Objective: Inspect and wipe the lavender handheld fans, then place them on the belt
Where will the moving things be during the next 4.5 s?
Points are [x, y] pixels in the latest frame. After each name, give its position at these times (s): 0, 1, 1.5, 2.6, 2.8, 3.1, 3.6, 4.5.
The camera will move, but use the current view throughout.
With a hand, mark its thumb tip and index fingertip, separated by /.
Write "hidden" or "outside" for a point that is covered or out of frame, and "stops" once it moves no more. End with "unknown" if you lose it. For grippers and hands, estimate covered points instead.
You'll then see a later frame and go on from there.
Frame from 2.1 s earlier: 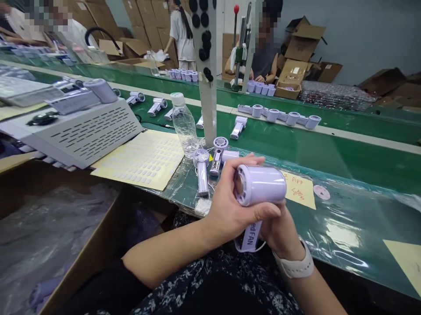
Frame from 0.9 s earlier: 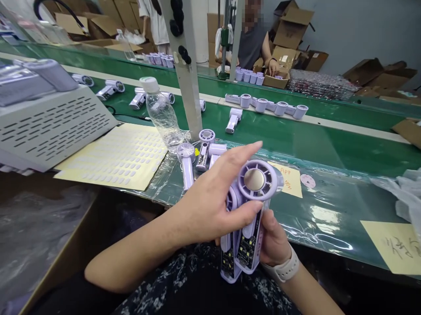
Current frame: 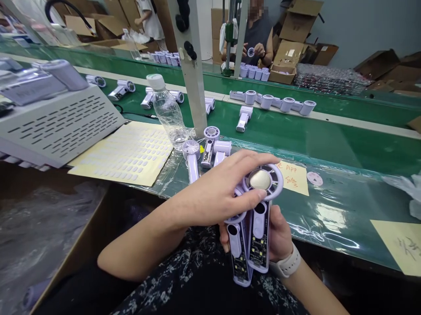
lavender handheld fan: [261, 214] [347, 188] stops
lavender handheld fan: [238, 241] [388, 202] [388, 202] hidden hidden hidden hidden hidden
lavender handheld fan: [192, 161] [189, 161] [168, 156] [143, 164] [148, 163] [133, 164] [126, 171] hidden
lavender handheld fan: [244, 118] [244, 118] [243, 116] [151, 154] [152, 154] hidden [134, 154] [230, 179]
white charging cable: hidden [230, 233] [230, 233] [222, 243] [214, 247] [206, 247] [207, 247] [234, 226]
left hand: [266, 192]/[282, 165] [197, 167]/[179, 146] [177, 165]/[182, 158] [133, 150]/[186, 167] [139, 146]/[192, 166] [134, 165]/[191, 172] [116, 159]/[177, 176] unknown
right hand: [273, 203]/[224, 220] [296, 161]/[307, 146] [246, 129]/[247, 130] [218, 205]/[219, 218] [203, 208]/[209, 226] [203, 202]/[201, 219] [210, 199]/[212, 224] [228, 204]/[230, 189]

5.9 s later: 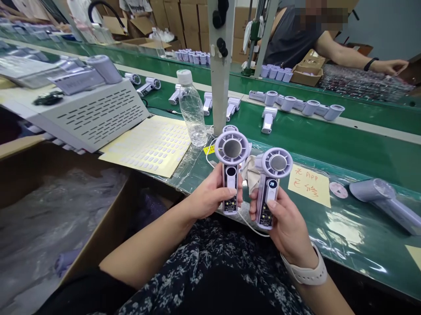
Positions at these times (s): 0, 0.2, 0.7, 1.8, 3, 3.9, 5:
lavender handheld fan: [231, 169] [228, 168] [232, 172] [236, 173] [241, 186] [255, 190] [199, 148]
lavender handheld fan: [272, 183] [270, 185] [276, 183] [282, 188] [283, 200] [291, 200] [402, 227]
left hand: [240, 192]/[237, 176] [238, 179]/[235, 172] [240, 183]/[238, 179] [247, 192]/[239, 179] [254, 199]/[249, 184] [257, 194]/[254, 180] [204, 139]/[181, 110]
right hand: [266, 196]/[260, 190] [266, 194]/[258, 190] [270, 190]/[262, 189] [282, 190]/[270, 191] [286, 189]/[273, 195] [300, 189]/[284, 182] [386, 233]/[381, 188]

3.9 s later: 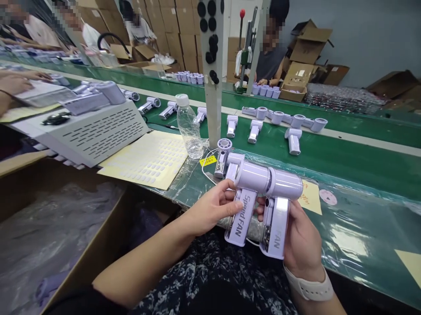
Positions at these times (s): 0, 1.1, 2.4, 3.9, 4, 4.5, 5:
lavender handheld fan: [246, 199] [194, 163] [142, 207] [187, 216] [188, 215] [189, 213] [193, 215]
lavender handheld fan: [279, 208] [377, 229] [398, 213] stops
lavender handheld fan: [294, 140] [294, 140] [291, 162] [289, 169] stops
lavender handheld fan: [255, 130] [255, 130] [274, 165] [262, 168] stops
clear plastic bottle with white cap: [189, 128] [189, 128] [189, 128] [266, 235] [262, 234] [202, 112] [186, 131]
left hand: [248, 203]/[246, 190] [197, 155]/[179, 131] [144, 203]/[163, 201] [192, 205]/[195, 205] [193, 203]/[196, 204] [193, 201]/[197, 204] [198, 203]/[200, 203]
right hand: [287, 198]/[274, 191] [363, 235]/[358, 194] [282, 176]/[288, 185] [261, 207]/[244, 217] [258, 210]/[242, 220] [191, 125]/[211, 112] [243, 156]/[251, 159]

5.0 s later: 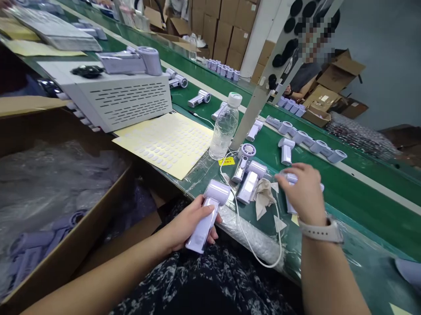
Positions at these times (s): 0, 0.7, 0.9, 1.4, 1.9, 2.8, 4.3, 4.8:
lavender handheld fan: [208, 214] [228, 239] [224, 239] [223, 235] [229, 225] [232, 229] hidden outside
lavender handheld fan: [286, 150] [286, 150] [286, 150] [286, 150] [286, 150] [286, 150] hidden [282, 177]
lavender handheld fan: [255, 129] [255, 129] [255, 129] [255, 129] [255, 129] [255, 129] hidden [253, 173]
beige wiping cloth: [264, 197] [253, 230] [252, 232] [247, 227] [263, 214] [263, 211] [273, 193] [273, 193]
left hand: [218, 204]/[215, 203] [249, 235]/[239, 226] [244, 240]/[238, 225] [238, 236]/[233, 221] [242, 226]/[231, 215] [244, 228]/[236, 219] [236, 189]/[243, 186] [250, 171]/[259, 178]
right hand: [272, 169]/[275, 173] [252, 229]/[247, 230] [248, 235]/[247, 237] [244, 231]/[236, 226] [269, 213]/[262, 214] [264, 204]/[258, 193] unknown

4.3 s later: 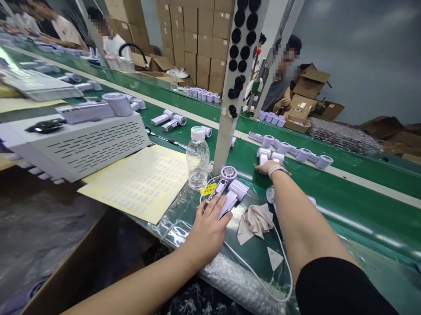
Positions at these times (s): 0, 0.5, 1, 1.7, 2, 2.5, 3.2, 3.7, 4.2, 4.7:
lavender handheld fan: hidden [263, 224] [220, 247] [235, 287] [211, 271] hidden [292, 294] outside outside outside
lavender handheld fan: hidden [235, 218] [190, 246] [208, 260] [187, 249] [186, 301] [214, 241] [247, 298] [249, 306] [238, 277]
white charging cable: [253, 275] [256, 283] [258, 291] outside outside outside hidden hidden hidden hidden
left hand: [222, 224]/[231, 217] [223, 214]/[240, 213] [185, 241]/[196, 228] [177, 236]/[225, 244] [158, 226]/[207, 240] [143, 287]/[214, 271] [213, 251]/[220, 226] [244, 303]/[244, 262] [248, 308]/[247, 264] [241, 276]/[236, 256]

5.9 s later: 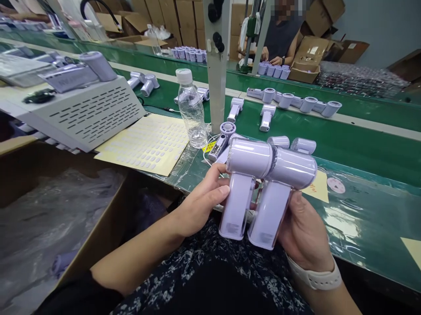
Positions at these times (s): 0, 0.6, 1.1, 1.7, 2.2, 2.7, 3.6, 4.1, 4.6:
lavender handheld fan: [278, 192] [279, 197] [276, 194] [273, 174] [285, 179] [281, 192] [293, 232] [304, 267] [396, 214]
lavender handheld fan: [242, 184] [235, 184] [234, 180] [226, 175] [231, 179] [237, 187] [237, 182] [236, 178] [407, 197]
left hand: [233, 186]/[238, 172] [239, 184]/[244, 178] [233, 184]/[239, 170] [229, 176]/[229, 163] [233, 180]/[234, 165] [236, 187]/[238, 174] unknown
right hand: [290, 185]/[274, 181] [287, 185]/[272, 192] [283, 199]/[275, 181] [261, 187]/[270, 175] [289, 191]/[279, 179] [297, 195]/[268, 188] unknown

